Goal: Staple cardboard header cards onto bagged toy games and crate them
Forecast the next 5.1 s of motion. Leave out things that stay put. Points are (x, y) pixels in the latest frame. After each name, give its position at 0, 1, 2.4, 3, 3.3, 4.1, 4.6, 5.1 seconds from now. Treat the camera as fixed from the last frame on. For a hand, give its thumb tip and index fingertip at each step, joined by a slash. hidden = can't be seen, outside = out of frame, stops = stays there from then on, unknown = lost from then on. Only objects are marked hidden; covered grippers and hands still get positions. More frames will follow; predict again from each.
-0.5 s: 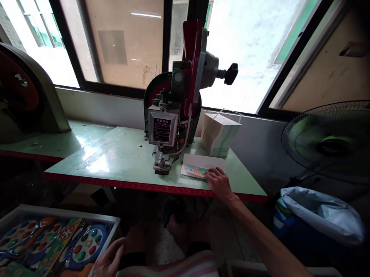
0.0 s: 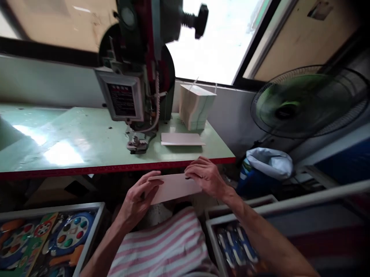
printed cardboard header card: (173, 187) (175, 207) (140, 202) (122, 218) (111, 223) (89, 210) (99, 201) (101, 195)
bagged blue toy with orange mallet: hidden (253, 244) (140, 230) (119, 249) (115, 253) (109, 251) (115, 246) (112, 246)
left hand: (157, 188)/(162, 187) (161, 204)/(163, 204) (128, 213)/(140, 214) (84, 231)/(100, 235) (74, 241)/(91, 239) (54, 235)/(62, 224) (62, 229)/(62, 221) (53, 228)/(62, 225)
right hand: (189, 171)/(187, 174) (255, 229)/(256, 235) (146, 202)/(144, 207) (154, 193)/(149, 196) (145, 193)/(141, 201) (132, 188)/(131, 194) (133, 186)/(134, 192) (135, 185)/(139, 188)

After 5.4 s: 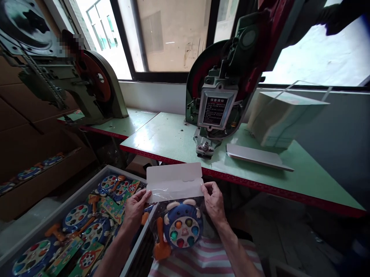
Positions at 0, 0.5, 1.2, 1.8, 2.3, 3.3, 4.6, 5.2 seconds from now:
printed cardboard header card: (175, 182) (176, 190) (176, 187) (176, 187) (204, 169) (225, 144) (206, 141) (186, 140)
bagged blue toy with orange mallet: (180, 227) (181, 227) (182, 225) (182, 226) (204, 193) (221, 176) (207, 171) (189, 172)
left hand: (152, 191)/(152, 191) (152, 194)/(152, 186) (152, 195)/(156, 188) (154, 195)/(156, 189) (180, 170)/(179, 168) (203, 138)/(197, 137) (191, 139)/(190, 142) (177, 143)/(177, 146)
right hand: (202, 184)/(203, 187) (202, 188)/(202, 186) (200, 188)/(199, 185) (200, 188)/(200, 185) (233, 174)/(236, 174) (251, 148)/(254, 149) (229, 140)/(233, 141) (209, 148)/(206, 152)

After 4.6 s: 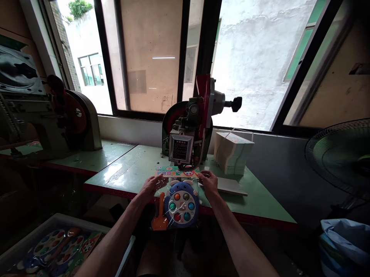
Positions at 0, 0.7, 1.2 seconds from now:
printed cardboard header card: (178, 173) (160, 174) (160, 179)
bagged blue toy with orange mallet: (180, 205) (162, 208) (163, 216)
left hand: (165, 173)/(164, 176) (151, 177)/(151, 180) (151, 183)/(150, 186)
right hand: (197, 171)/(201, 173) (180, 181)/(179, 184) (179, 180)/(176, 187)

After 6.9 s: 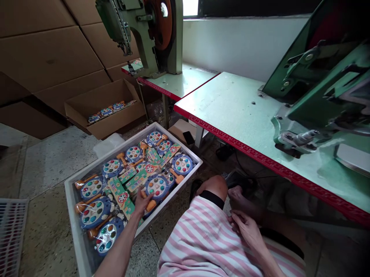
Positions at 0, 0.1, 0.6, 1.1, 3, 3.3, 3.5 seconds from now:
printed cardboard header card: (139, 179) (141, 180) (150, 171) stops
left hand: (151, 193)/(142, 188) (157, 191)/(148, 185) (166, 184)/(164, 174) (173, 178)/(168, 170) (182, 171)/(178, 163) (161, 196)/(159, 189) (164, 199)/(162, 192)
right hand: (230, 214)/(228, 213) (230, 213)/(228, 214) (232, 213)/(230, 214) (229, 208)/(227, 211) (237, 213)/(234, 215) (236, 213)/(232, 215) (235, 217)/(234, 219)

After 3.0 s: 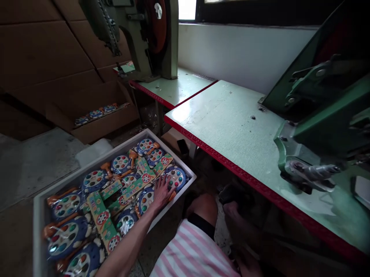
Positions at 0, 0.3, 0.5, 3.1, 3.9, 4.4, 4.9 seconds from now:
left hand: (174, 187)/(170, 177) (149, 218)/(146, 208) (152, 221)/(150, 211) (252, 252)/(252, 245) outside outside outside
right hand: (236, 248)/(231, 249) (234, 250)/(229, 250) (233, 256)/(231, 255) outside unknown

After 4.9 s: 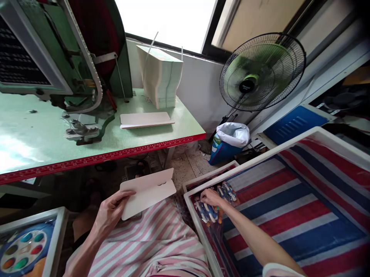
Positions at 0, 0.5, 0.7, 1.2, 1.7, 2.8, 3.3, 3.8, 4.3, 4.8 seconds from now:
printed cardboard header card: (147, 192) (154, 188) (148, 183) (143, 186) (138, 185) (143, 179) (146, 175) stops
bagged blue toy with orange mallet: (209, 211) (183, 205) (157, 206) (152, 219) (152, 219) (152, 218) stops
left hand: (129, 197)/(134, 195) (143, 204)/(146, 193) (130, 212)/(141, 198) (124, 206)/(130, 207) (115, 200)/(123, 198) (114, 194)/(101, 178) (113, 188)/(120, 188) (116, 187)/(120, 184) (116, 188)/(121, 184) (115, 191)/(119, 183)
right hand: (203, 200)/(202, 202) (201, 170)/(200, 177) (175, 167)/(174, 173) (166, 172)/(166, 176) (166, 173)/(165, 175) (171, 173)/(170, 176) (172, 172)/(173, 173) (173, 170)/(174, 173) (173, 171)/(174, 165) (172, 172)/(172, 163)

